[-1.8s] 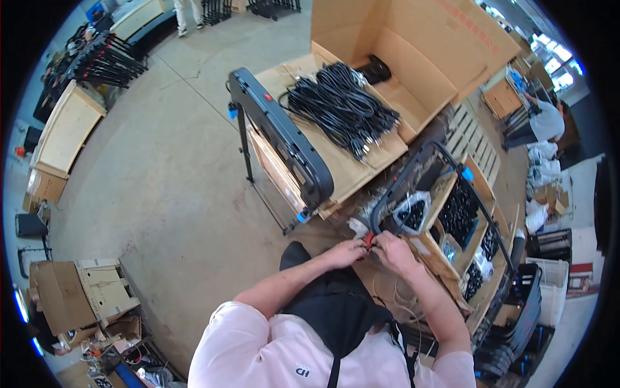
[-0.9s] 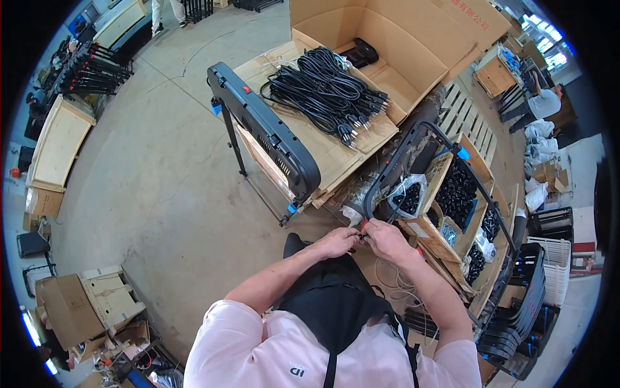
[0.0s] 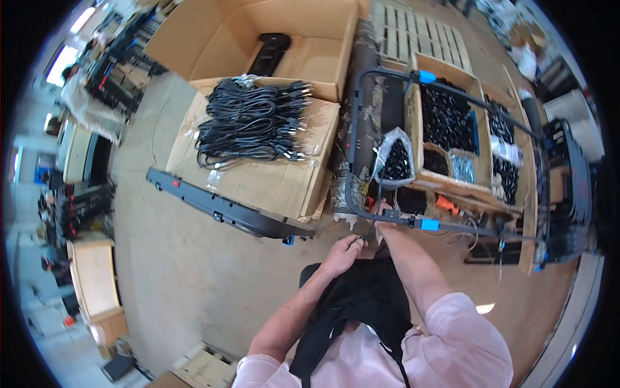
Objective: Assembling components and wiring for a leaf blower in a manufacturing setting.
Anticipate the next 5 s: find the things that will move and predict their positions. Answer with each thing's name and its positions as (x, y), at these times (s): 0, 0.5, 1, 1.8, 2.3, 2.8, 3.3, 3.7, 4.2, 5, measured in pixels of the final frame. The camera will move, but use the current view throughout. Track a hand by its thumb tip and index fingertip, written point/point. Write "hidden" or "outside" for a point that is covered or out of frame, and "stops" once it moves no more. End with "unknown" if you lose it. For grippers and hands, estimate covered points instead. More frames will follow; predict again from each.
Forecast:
red-handled pliers: (368, 255) (384, 266) (374, 263) (386, 266) (369, 259) (365, 254) (366, 253) (390, 253) (366, 210) (366, 210)
black power cord: (365, 236) (362, 244) (359, 243) (359, 242) (356, 239) stops
left hand: (361, 241)/(364, 247) (356, 242)/(362, 245) (353, 239)/(357, 238) (351, 227)/(355, 234) (359, 198)/(345, 195) (367, 194)/(357, 191) (365, 193)/(355, 192) (364, 193)/(355, 192) (361, 188)/(355, 181) (250, 78)/(242, 79)
right hand: (372, 209)/(381, 201) (380, 275)/(384, 260) (370, 273)/(375, 251) (374, 274)/(386, 238) (363, 268)/(373, 236) (350, 262)/(369, 235) (356, 264)/(362, 237) (378, 265)/(382, 262) (353, 223)/(353, 225) (418, 274)/(417, 275)

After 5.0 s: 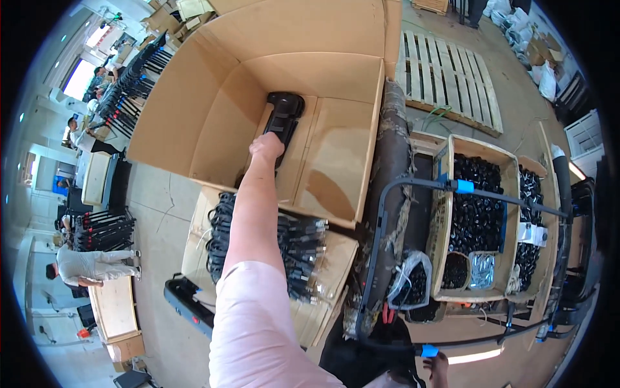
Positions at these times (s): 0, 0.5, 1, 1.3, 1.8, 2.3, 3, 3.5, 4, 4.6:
black vented plastic cover: (278, 131) (276, 135) (341, 155) (318, 141) (309, 237) (399, 276) (390, 271) stops
orange pneumatic screwdriver: (461, 300) (461, 300) (461, 300) (461, 300) (461, 300) (461, 300) (461, 300) (461, 300) (458, 295) (465, 343)
left hand: (280, 147)/(271, 144) (285, 161)/(262, 134) (347, 171)/(328, 144) (329, 134)/(318, 132) (296, 239)/(275, 208) (345, 294)/(343, 279) (363, 313)/(353, 295) (414, 356)/(415, 352) (430, 307)/(434, 294) (426, 298)/(425, 295)
right hand: (431, 354)/(431, 353) (425, 382)/(423, 382) (417, 366)/(418, 366) (432, 367)/(432, 365) (464, 329)/(462, 313) (405, 296)/(407, 283) (395, 286)/(400, 274) (445, 348)/(440, 353) (453, 285)/(449, 287) (472, 332)/(467, 330)

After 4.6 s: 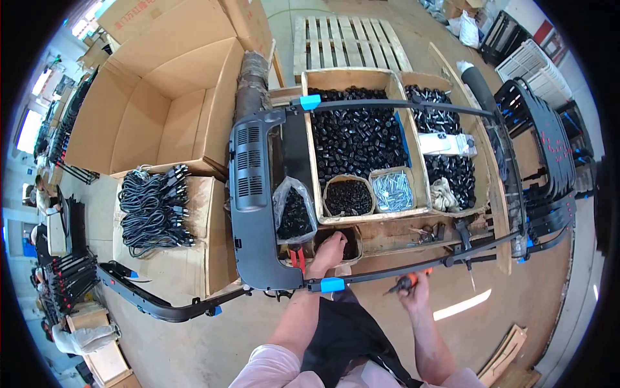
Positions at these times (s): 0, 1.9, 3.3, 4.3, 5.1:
orange pneumatic screwdriver: (409, 281) (367, 297) (250, 194) (231, 189) (266, 201)
handful of small black screws: (337, 241) (311, 303) (258, 221) (271, 224) (279, 215)
left hand: (346, 242)/(345, 240) (310, 284)/(322, 283) (255, 208)/(266, 200) (271, 209)/(280, 204) (272, 197)/(283, 194)
right hand: (418, 270)/(412, 269) (354, 301)/(359, 260) (248, 208)/(251, 172) (234, 201)/(229, 181) (255, 207)/(262, 176)

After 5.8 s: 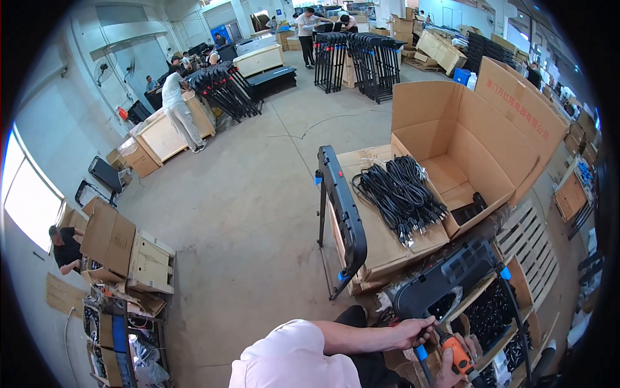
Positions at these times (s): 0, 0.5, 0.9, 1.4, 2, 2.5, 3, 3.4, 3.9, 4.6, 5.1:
orange pneumatic screwdriver: (457, 355) (445, 368) (439, 359) (434, 352) (429, 348) (431, 353) (427, 349) (426, 345) (422, 329) (421, 323) (435, 341)
handful of small black screws: (422, 335) (392, 359) (379, 351) (387, 337) (398, 318) (384, 340) (392, 333) (394, 333) (389, 340) (387, 334) (396, 327)
left hand: (433, 317)/(437, 324) (402, 348)/(408, 354) (391, 341)/(391, 348) (415, 322)/(422, 320) (409, 308)/(410, 317) (396, 327)/(398, 333) (401, 317)/(404, 324) (402, 318)/(407, 324) (397, 326)/(403, 333) (396, 319)/(400, 326) (404, 312)/(408, 318)
right hand: (451, 350)/(464, 343) (435, 364)/(455, 353) (428, 355)/(446, 344) (424, 349)/(440, 338) (415, 345)/(426, 334) (417, 349)/(435, 336) (413, 345)/(430, 331) (412, 342)/(429, 328) (409, 327)/(422, 314) (408, 324)/(420, 310) (420, 340)/(438, 324)

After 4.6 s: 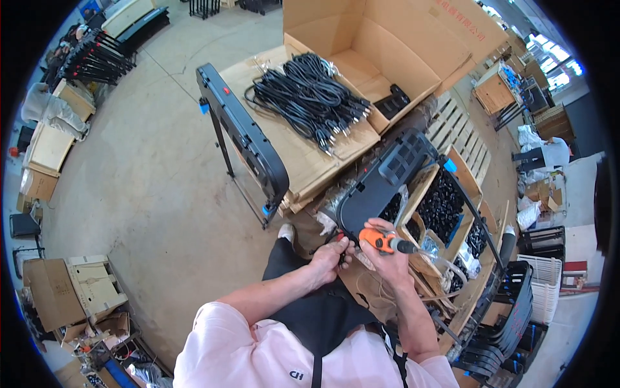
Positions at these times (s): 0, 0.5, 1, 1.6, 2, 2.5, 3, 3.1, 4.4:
orange pneumatic screwdriver: (380, 241) (404, 259) (406, 212) (382, 206) (378, 201) (440, 201) (470, 190) (474, 187) (467, 155)
handful of small black screws: (343, 257) (351, 249) (366, 238) (350, 235) (346, 230) (384, 201) (425, 192) (429, 188) (426, 175)
left hand: (346, 238)/(353, 245) (353, 230)/(359, 235) (367, 223)/(376, 229) (362, 221)/(361, 229) (356, 213)/(357, 223) (386, 180)/(393, 191) (426, 173)/(432, 183) (429, 170)/(436, 179) (425, 159)/(431, 164)
right hand: (366, 246)/(373, 227) (388, 261)/(401, 239) (389, 212)/(403, 193) (367, 209)/(374, 193) (364, 205)/(370, 189) (426, 201)/(438, 185) (458, 187)/(467, 176) (462, 182)/(470, 172) (457, 151)/(461, 144)

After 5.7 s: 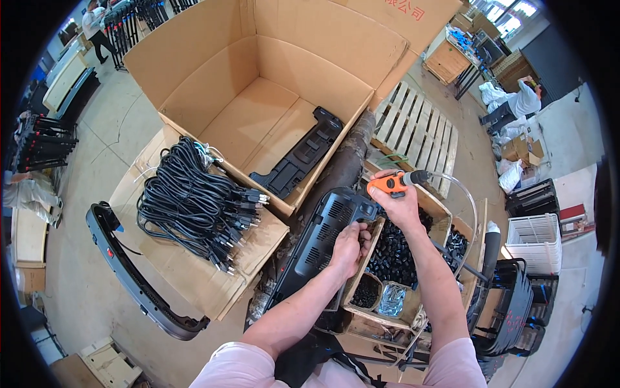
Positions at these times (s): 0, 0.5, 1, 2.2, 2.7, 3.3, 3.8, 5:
orange pneumatic screwdriver: (390, 183) (403, 197) (406, 218) (358, 194) (384, 197) (423, 341) (419, 379) (434, 318)
handful of small black screws: (360, 241) (353, 236) (350, 227) (355, 265) (330, 293) (316, 312) (332, 323) hidden
left hand: (358, 221)/(367, 228) (350, 219)/(359, 219) (343, 208)/(353, 210) (354, 251)/(365, 250) (329, 280)/(341, 280) (316, 300)/(328, 303) (342, 316)/(343, 318) (378, 252)/(380, 244)
right hand: (373, 191)/(378, 178) (382, 200)/(390, 180) (387, 222)/(395, 197) (340, 201)/(346, 185) (366, 203)/(377, 178) (419, 338)/(429, 327) (418, 376)/(429, 366) (431, 315)/(437, 306)

